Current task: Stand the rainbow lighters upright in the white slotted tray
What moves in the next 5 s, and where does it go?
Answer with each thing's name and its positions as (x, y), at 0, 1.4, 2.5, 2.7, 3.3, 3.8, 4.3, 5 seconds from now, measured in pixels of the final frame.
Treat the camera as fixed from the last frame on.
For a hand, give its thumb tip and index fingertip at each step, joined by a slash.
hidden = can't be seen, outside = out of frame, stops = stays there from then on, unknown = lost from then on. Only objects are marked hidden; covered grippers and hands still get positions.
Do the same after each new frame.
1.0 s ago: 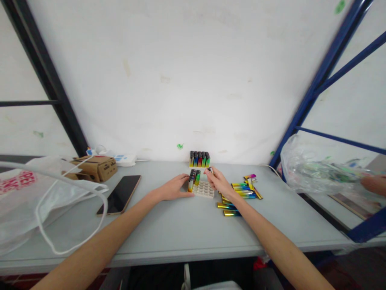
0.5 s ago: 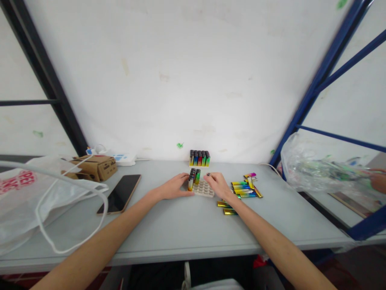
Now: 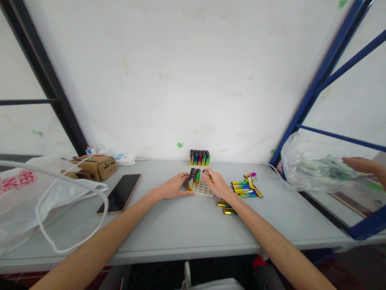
silver-gold lighter: (208, 175) (197, 179) (197, 179) (197, 179) (197, 179) (197, 179) hidden hidden
green-gold lighter: hidden hidden (216, 172) (216, 174) (216, 174) (211, 174) (199, 181) (198, 183)
right hand: (202, 174)/(204, 179) (237, 181)/(234, 177) (220, 166)/(218, 161) (212, 171)/(210, 166) (209, 172)/(216, 182) (205, 174)/(209, 181) (198, 180)/(202, 185) (198, 180)/(204, 183)

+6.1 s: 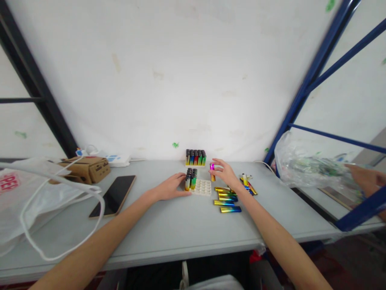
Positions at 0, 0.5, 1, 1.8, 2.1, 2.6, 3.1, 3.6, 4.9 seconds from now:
magenta-gold lighter: (212, 171) (207, 173) (208, 175) (196, 183) (193, 183) stops
silver-gold lighter: (245, 179) (245, 179) (245, 179) (245, 179) (245, 179) (248, 176) (226, 169) (211, 173) (200, 177)
right hand: (210, 171)/(211, 160) (200, 172)/(201, 178) (202, 174)/(207, 181) (193, 186)/(196, 186) (190, 189)/(197, 188) (242, 176)/(247, 176) (222, 163)/(222, 168) (208, 173)/(214, 181) (206, 176)/(205, 177)

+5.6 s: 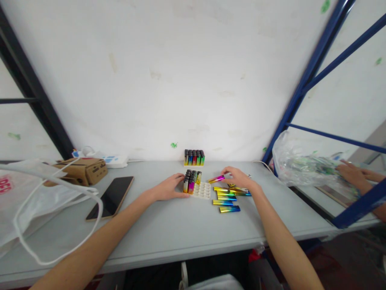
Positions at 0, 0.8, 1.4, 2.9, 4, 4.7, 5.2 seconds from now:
pink-gold lighter: (217, 179) (209, 172) (213, 175) (200, 179) stops
right hand: (222, 181)/(221, 177) (205, 173)/(204, 175) (207, 173)/(211, 182) (196, 182)/(202, 185) (214, 170)/(218, 174) (206, 173)/(214, 182) (205, 175)/(213, 182)

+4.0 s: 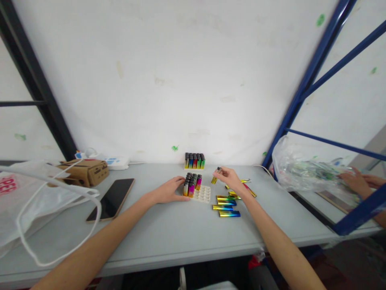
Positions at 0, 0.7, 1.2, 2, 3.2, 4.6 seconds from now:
silver-gold lighter: (216, 176) (211, 177) (212, 180) (202, 188) (198, 187) (198, 187)
green-gold lighter: (227, 201) hidden hidden hidden (228, 188) (218, 173)
right hand: (214, 173)/(218, 177) (206, 177)/(214, 186) (205, 179)/(213, 186) (201, 182)/(207, 189) (223, 198)/(223, 193) (217, 166)/(215, 175)

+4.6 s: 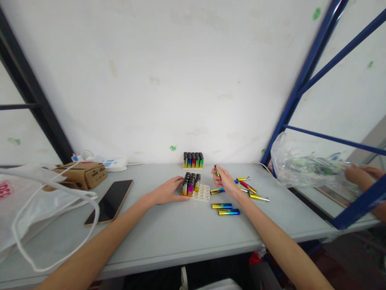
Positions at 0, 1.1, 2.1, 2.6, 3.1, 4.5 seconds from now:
green-gold lighter: (217, 172) (203, 186) (197, 187) stops
blue-gold lighter: hidden hidden hidden (226, 181) (222, 170) (201, 188)
right hand: (216, 165)/(213, 174) (202, 178)/(207, 186) (212, 188)/(214, 188) (227, 182)/(229, 181) (220, 165)/(220, 173) (199, 186)/(207, 192)

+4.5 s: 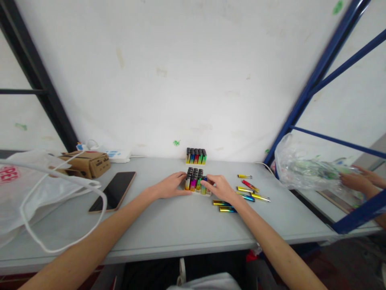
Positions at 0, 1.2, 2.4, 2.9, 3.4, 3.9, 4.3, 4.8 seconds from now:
blue-gold lighter: (229, 209) (229, 209) (219, 155) (216, 166) (214, 172) (212, 169) (215, 171) (206, 174)
right hand: (201, 181)/(208, 188) (216, 184)/(217, 185) (222, 152)/(219, 156) (212, 162)/(213, 172) (213, 164)/(214, 176) (212, 162)/(206, 170) (213, 165)/(216, 175) (203, 171)/(203, 172)

